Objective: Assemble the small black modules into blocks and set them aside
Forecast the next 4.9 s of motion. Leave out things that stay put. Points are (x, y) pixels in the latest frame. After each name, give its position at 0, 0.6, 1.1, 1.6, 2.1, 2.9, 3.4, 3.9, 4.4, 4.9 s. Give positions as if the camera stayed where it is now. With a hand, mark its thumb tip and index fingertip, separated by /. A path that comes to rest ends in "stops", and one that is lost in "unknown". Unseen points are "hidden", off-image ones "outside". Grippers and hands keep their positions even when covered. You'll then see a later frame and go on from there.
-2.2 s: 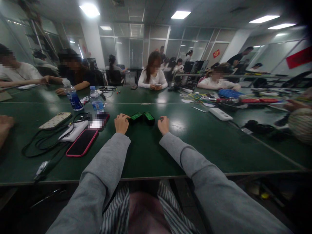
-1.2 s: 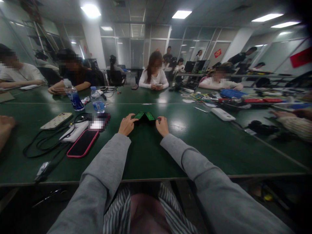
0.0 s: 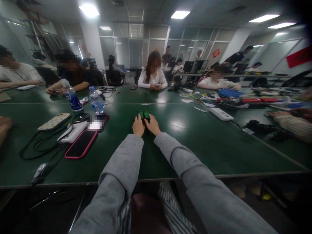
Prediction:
green circuit board with components: (139, 114) (140, 114) (139, 113) (138, 113) (135, 114) (137, 114) (137, 114) (129, 113) (124, 114) (124, 114)
black plastic module housing: (141, 118) (141, 120) (140, 119) (138, 117) (136, 116) (138, 119) (137, 119) (130, 119) (124, 119) (124, 119)
left hand: (144, 122)/(140, 114) (145, 124)/(140, 115) (143, 123)/(143, 114) (144, 122)/(143, 115) (139, 117)/(136, 113) (140, 121)/(132, 113) (141, 121)/(132, 114) (133, 121)/(126, 114) (143, 119)/(142, 115) (136, 116)/(140, 116)
right hand: (146, 119)/(149, 114) (149, 118)/(149, 113) (144, 121)/(148, 114) (147, 120)/(150, 114) (149, 120)/(154, 114) (152, 122)/(150, 114) (149, 123)/(149, 115) (150, 120)/(155, 115) (147, 122)/(150, 116) (141, 126)/(142, 117)

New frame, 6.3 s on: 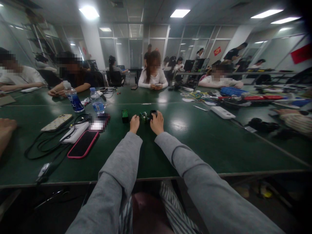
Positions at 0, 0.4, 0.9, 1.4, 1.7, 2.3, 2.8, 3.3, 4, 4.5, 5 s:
black plastic module housing: (154, 115) (153, 114) (155, 116) (155, 116) (155, 116) (154, 115) (146, 116) stops
black plastic module housing: (125, 120) (125, 120) (125, 120) (125, 120) (125, 120) (125, 120) (125, 120) (125, 120) (126, 118) (129, 114) (142, 110)
left hand: (138, 116)/(138, 115) (143, 121)/(144, 116) (139, 120)/(139, 118) (138, 122)/(137, 120) (138, 123)/(136, 120) (140, 122)/(136, 120) (141, 121)/(137, 120) (139, 119)/(137, 119) (130, 118)/(125, 113) (127, 114)/(126, 114) (137, 110)/(137, 111)
right hand: (152, 120)/(152, 115) (150, 119)/(147, 116) (147, 121)/(144, 117) (146, 122)/(143, 117) (145, 124)/(142, 119) (154, 118)/(156, 113) (149, 119)/(149, 114) (145, 122)/(144, 117) (147, 120)/(145, 117) (147, 120)/(145, 117) (141, 117)/(143, 114)

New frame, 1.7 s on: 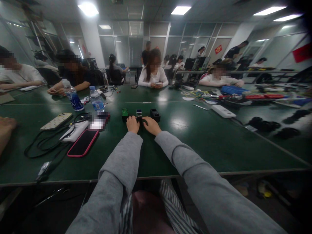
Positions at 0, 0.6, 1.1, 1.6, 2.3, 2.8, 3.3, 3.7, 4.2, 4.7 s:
black plastic module housing: (155, 115) (154, 114) (146, 114) stops
black plastic module housing: (125, 118) (125, 118) (125, 118) (125, 118) (126, 116) (129, 112) (142, 108) (147, 108) (156, 109) (161, 112)
left hand: (138, 121)/(136, 119) (140, 121)/(136, 119) (141, 120)/(137, 119) (139, 118)/(137, 118) (130, 117)/(125, 112) (127, 112)/(126, 112) (137, 109)/(137, 109) (146, 113)/(144, 109) (149, 112)/(150, 110) (132, 111)/(133, 110)
right hand: (145, 123)/(142, 118) (154, 117)/(156, 111) (149, 118)/(149, 112) (145, 120)/(144, 116) (147, 119)/(145, 116) (147, 119)/(145, 116) (141, 115)/(143, 112) (148, 110)/(146, 112) (155, 107)/(153, 110) (160, 118)/(164, 113)

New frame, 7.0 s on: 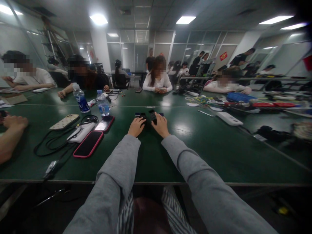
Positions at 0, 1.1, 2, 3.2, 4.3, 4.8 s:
green circuit board with components: (161, 115) (161, 116) (161, 116) (155, 116) stops
left hand: (144, 124)/(146, 120) (135, 120)/(137, 116) (140, 122)/(140, 118) (142, 125)/(138, 117) (142, 125)/(143, 118) (143, 126)/(145, 120)
right hand: (153, 121)/(155, 113) (154, 122)/(153, 119) (158, 120)/(157, 115) (157, 121)/(158, 117) (152, 124)/(150, 117) (152, 124)/(150, 118)

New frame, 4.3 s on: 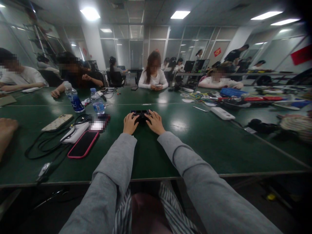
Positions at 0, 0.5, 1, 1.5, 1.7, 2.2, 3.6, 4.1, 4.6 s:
left hand: (138, 123)/(139, 115) (138, 124)/(140, 117) (138, 123)/(137, 114) (137, 122)/(135, 114) (137, 122)/(137, 115) (137, 122)/(137, 115) (133, 121)/(132, 114) (130, 121)/(132, 117) (130, 119)/(131, 119)
right hand: (148, 121)/(145, 115) (147, 121)/(146, 115) (147, 121)/(146, 115) (148, 119)/(150, 113) (148, 120)/(148, 115) (148, 121)/(148, 114) (152, 120)/(152, 116) (152, 120)/(154, 116) (154, 121)/(156, 115)

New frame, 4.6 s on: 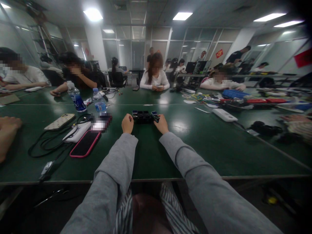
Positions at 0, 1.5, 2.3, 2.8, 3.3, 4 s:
green circuit board with components: (155, 116) (152, 115) (154, 116) (206, 127) (240, 133) (242, 135)
left hand: (132, 119)/(132, 119) (137, 125)/(137, 128) stops
right hand: (155, 121)/(158, 116) (150, 122)/(151, 114) (155, 122)/(156, 118) (207, 134)/(211, 130) (233, 136)/(242, 125) (149, 123)/(153, 118)

